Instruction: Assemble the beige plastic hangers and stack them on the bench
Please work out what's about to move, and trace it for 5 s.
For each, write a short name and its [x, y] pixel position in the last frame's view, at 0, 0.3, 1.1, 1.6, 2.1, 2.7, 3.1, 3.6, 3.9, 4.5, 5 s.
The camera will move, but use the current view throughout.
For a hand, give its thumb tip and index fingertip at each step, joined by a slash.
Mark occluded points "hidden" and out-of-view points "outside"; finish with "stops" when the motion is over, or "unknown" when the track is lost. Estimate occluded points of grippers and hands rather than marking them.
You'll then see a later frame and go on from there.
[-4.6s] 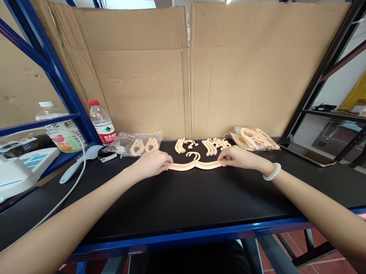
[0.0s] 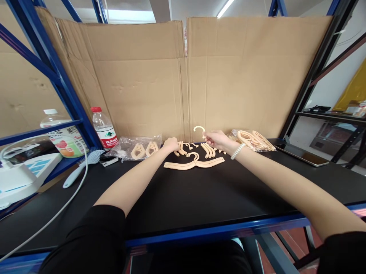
beige hanger hook: [200, 128] [217, 129] [210, 153] [209, 159] [207, 158] [208, 159] [207, 159] [214, 160] [215, 160] [208, 160] [204, 162]
beige hanger arm: [176, 152] [174, 150] [182, 164] [182, 175] [184, 176] [182, 174] [182, 173] [181, 173] [181, 171] [182, 170] [179, 179]
left hand: [179, 149]/[176, 149] [178, 149]/[176, 148] [192, 168]/[186, 165] [196, 179]/[190, 178] [197, 180]/[193, 179] [198, 181]/[190, 179] [198, 180]/[193, 178] [198, 177]/[192, 177] [197, 174]/[192, 175] [197, 174]/[188, 173] [206, 184]/[202, 181]
right hand: [202, 135]/[205, 137] [211, 143]/[213, 144] [206, 167]/[204, 169] [207, 176]/[206, 177] [207, 177]/[206, 177] [204, 177]/[205, 178] [203, 179]/[204, 180] [204, 176]/[208, 176] [205, 173]/[207, 175] [205, 168]/[203, 174] [205, 168]/[206, 171]

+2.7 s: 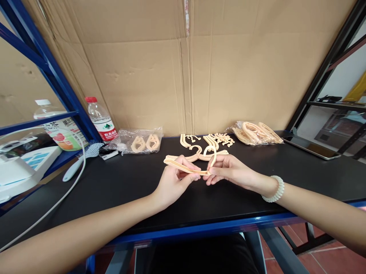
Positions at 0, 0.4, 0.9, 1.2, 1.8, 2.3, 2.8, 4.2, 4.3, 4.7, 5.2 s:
beige hanger hook: [213, 152] [212, 152] [220, 153] [221, 153] [213, 153] [208, 156] [204, 151] [196, 150] [196, 150] [192, 155] [195, 164]
beige hanger arm: [185, 168] [184, 167] [183, 167] [183, 165] [184, 164] [181, 173] [179, 168] [176, 165] [175, 165] [178, 163] [179, 164]
beige hanger arm: [208, 141] [208, 141] [208, 141] [208, 141] [208, 141] [208, 141] [208, 141] [198, 146] [203, 140] [218, 145] [214, 154]
left hand: [201, 175]/[193, 173] [202, 174]/[196, 172] [201, 171]/[195, 171] [201, 168]/[195, 169] [200, 168]/[190, 167] [210, 178]/[205, 175] [204, 171]/[202, 168] [202, 168]/[197, 168] [202, 168]/[197, 168] [202, 170]/[196, 169] [204, 175]/[201, 172]
right hand: [209, 171]/[209, 172] [207, 173]/[208, 174] [208, 170]/[212, 170] [209, 167]/[211, 168] [208, 161]/[206, 168] [209, 161]/[210, 165] [217, 135]/[216, 138] [213, 152]/[210, 149] [213, 153]/[211, 147] [208, 162]/[204, 158] [206, 172]/[205, 170]

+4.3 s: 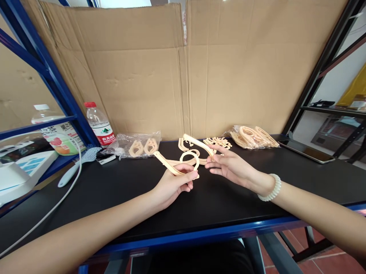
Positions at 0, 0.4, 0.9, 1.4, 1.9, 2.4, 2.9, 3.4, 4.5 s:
beige hanger hook: [194, 155] [190, 160] [192, 169] [194, 171] [193, 165] [193, 157] [201, 144] [201, 151] [200, 152]
beige hanger arm: [173, 170] [176, 168] [177, 169] [178, 171] [174, 169] [174, 166] [177, 161] [182, 171] [182, 167]
beige hanger arm: [201, 145] [215, 150] [211, 159] [209, 158] [209, 160] [212, 157] [213, 165] [215, 168] [212, 166]
left hand: [199, 173]/[195, 173] [200, 175]/[193, 174] [201, 180]/[199, 177] [202, 182]/[200, 180] [201, 177]/[197, 176] [198, 171]/[194, 173] [182, 159]/[178, 157] [180, 173]/[176, 173] [182, 170]/[182, 157]
right hand: [210, 158]/[208, 152] [205, 166]/[202, 162] [203, 177]/[202, 175] [203, 179]/[203, 174] [200, 178]/[202, 174] [198, 174]/[201, 170] [218, 166]/[219, 163] [218, 166]/[220, 166] [215, 163]/[208, 154]

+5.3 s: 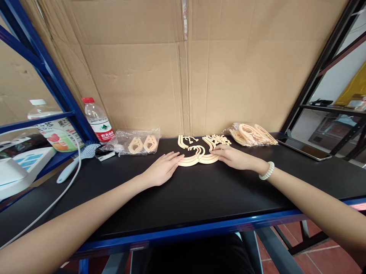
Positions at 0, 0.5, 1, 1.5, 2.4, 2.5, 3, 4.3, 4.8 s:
left hand: [178, 164]/[184, 157] [180, 165]/[184, 157] [177, 166]/[176, 166] [177, 166]/[175, 166] [178, 166]/[179, 162] [178, 166]/[180, 162] [172, 157]/[174, 156] [175, 145]/[180, 142] [176, 145]/[182, 142]
right hand: [216, 157]/[208, 156] [221, 148]/[214, 149] [224, 162]/[224, 160] [225, 161]/[227, 162] [225, 159]/[224, 156] [226, 158]/[225, 156] [233, 149]/[224, 151] [209, 139]/[205, 139] [198, 141]/[187, 143]

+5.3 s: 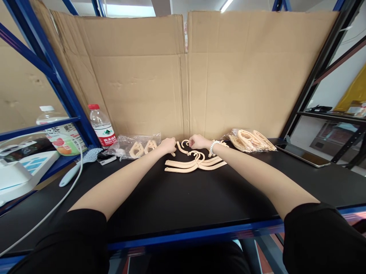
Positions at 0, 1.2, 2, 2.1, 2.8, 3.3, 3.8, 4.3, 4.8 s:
beige hanger hook: [185, 142] [217, 157] [208, 160] [206, 161] [208, 158] [199, 160] [192, 156] stops
beige hanger arm: [173, 151] [178, 166] [178, 176] [180, 175] [179, 171] [180, 170] [175, 169] stops
left hand: [178, 147]/[175, 146] [195, 177]/[190, 172] [198, 182]/[193, 180] [198, 183]/[194, 181] [199, 179]/[194, 178] [202, 181]/[200, 174] [199, 176]/[195, 177] stops
right hand: [193, 147]/[190, 147] [205, 172]/[204, 167] [203, 180]/[202, 178] [203, 181]/[202, 179] [201, 175]/[202, 175] [198, 176]/[200, 174] [209, 151]/[210, 155] [208, 149]/[206, 152] [211, 152]/[206, 155]

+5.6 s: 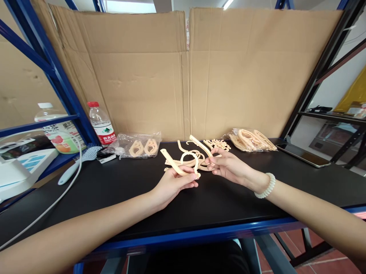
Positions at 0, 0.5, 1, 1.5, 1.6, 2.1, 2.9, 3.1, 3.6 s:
beige hanger hook: [194, 155] [190, 164] [191, 172] [192, 170] [193, 163] [192, 156] [200, 142] [202, 139] [203, 153]
beige hanger arm: [176, 168] [175, 170] [176, 172] [177, 171] [176, 169] [175, 166] [177, 155] [178, 158] [184, 176]
beige hanger arm: [204, 148] [206, 153] [207, 159] [205, 163] [204, 161] [212, 160] [219, 160] [219, 161] [217, 174]
left hand: [199, 176]/[195, 175] [198, 180]/[196, 178] [199, 184]/[198, 181] [201, 183]/[197, 180] [200, 180]/[196, 178] [196, 173]/[193, 173] [179, 158]/[168, 144] [181, 161]/[171, 155] [181, 176]/[177, 177]
right hand: [209, 159]/[209, 154] [205, 171]/[201, 170] [202, 177]/[203, 175] [200, 182]/[201, 180] [199, 181]/[200, 178] [204, 170]/[206, 165] [229, 162]/[228, 160] [229, 162]/[229, 161] [226, 173]/[228, 172]

